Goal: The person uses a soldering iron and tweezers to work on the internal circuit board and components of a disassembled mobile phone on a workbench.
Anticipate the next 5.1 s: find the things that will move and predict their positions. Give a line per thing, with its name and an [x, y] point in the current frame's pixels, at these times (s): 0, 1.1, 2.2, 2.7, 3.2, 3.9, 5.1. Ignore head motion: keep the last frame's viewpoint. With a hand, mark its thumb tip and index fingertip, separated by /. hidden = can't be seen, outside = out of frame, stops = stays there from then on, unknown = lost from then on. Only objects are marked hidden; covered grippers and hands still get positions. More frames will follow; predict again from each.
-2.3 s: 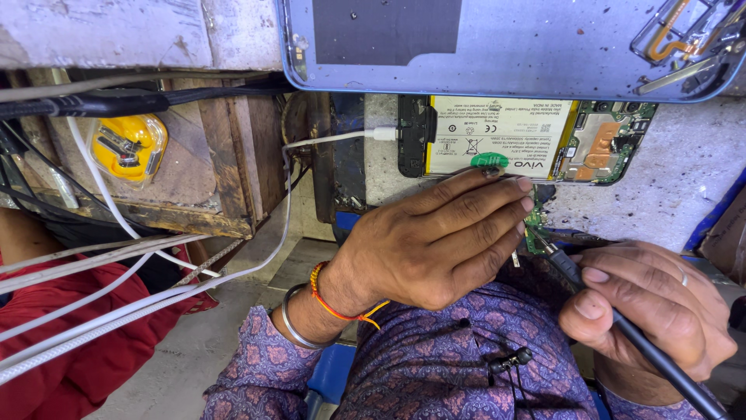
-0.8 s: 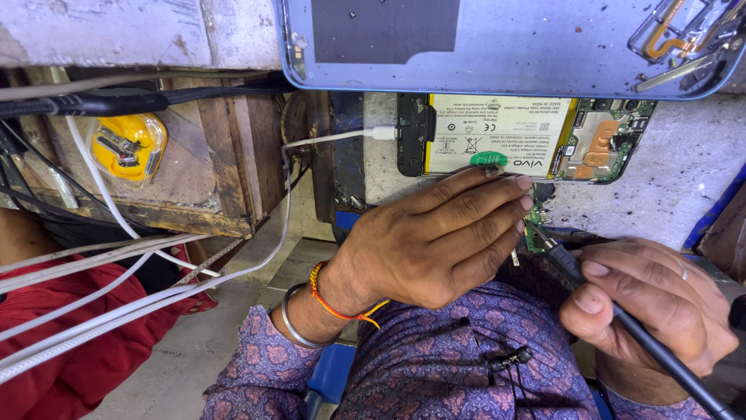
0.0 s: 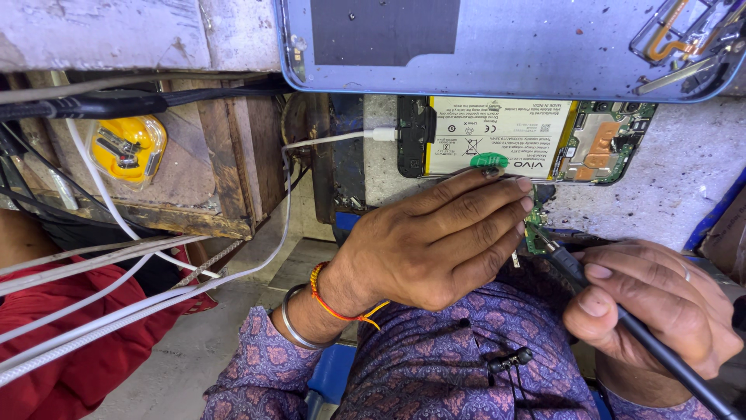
black soldering iron: [633, 327] [662, 321] outside hidden hidden hidden hidden
left hand: [495, 243]/[513, 224] [497, 243]/[519, 225] [489, 206]/[484, 210] [473, 180]/[472, 168] [486, 202]/[468, 196] [483, 208]/[469, 206] [490, 280]/[495, 291]
right hand: [586, 279]/[622, 269] [617, 308]/[632, 281] outside unknown

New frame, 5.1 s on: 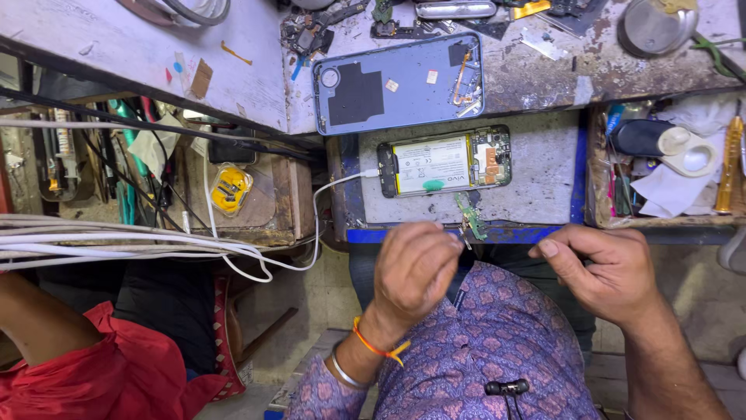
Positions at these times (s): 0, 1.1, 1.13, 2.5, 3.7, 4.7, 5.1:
small green circuit board: [471, 217] [474, 222] [475, 222] [498, 209] [493, 209] [490, 212] [482, 220]
left hand: [457, 251]/[455, 245] [489, 246]/[457, 192] [489, 247]/[457, 192] [477, 215]/[480, 202] [479, 216]/[477, 211] [462, 212]/[464, 180] [466, 217]/[474, 189]
right hand: [546, 241]/[540, 247] [545, 242]/[541, 245] [546, 242]/[541, 245] [503, 218]/[509, 216] [502, 217]/[507, 212] [498, 220]/[503, 216] [495, 224]/[498, 221]

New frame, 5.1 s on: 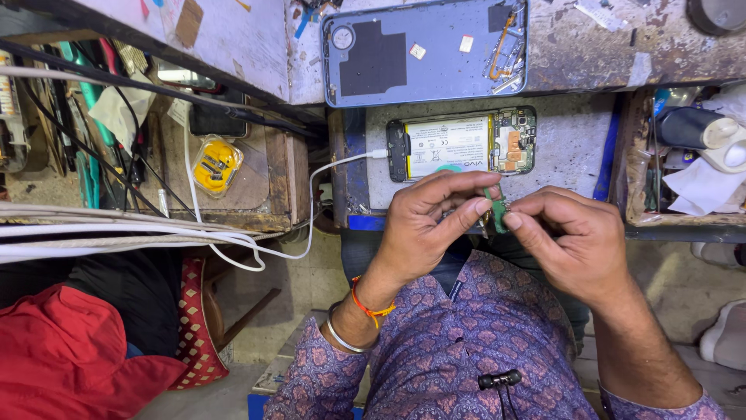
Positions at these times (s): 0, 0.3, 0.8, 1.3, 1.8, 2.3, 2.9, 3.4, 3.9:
small green circuit board: [497, 210] [499, 205] [510, 202] [511, 202] [512, 204] [513, 204] [500, 202] [471, 187] [472, 197]
left hand: [483, 207]/[495, 177] [477, 205]/[479, 173] [482, 206]/[481, 194] [480, 213]/[484, 188] [480, 213]/[483, 190] [480, 213]/[482, 200] [484, 215]/[478, 179] [460, 193]/[450, 150] [454, 191]/[461, 176]
right hand: [511, 216]/[514, 212] [519, 219]/[519, 197] [527, 212]/[533, 202] [529, 209]/[543, 205] [527, 210]/[544, 205] [526, 210]/[543, 207] [516, 213]/[526, 207] [559, 228]/[552, 216] outside

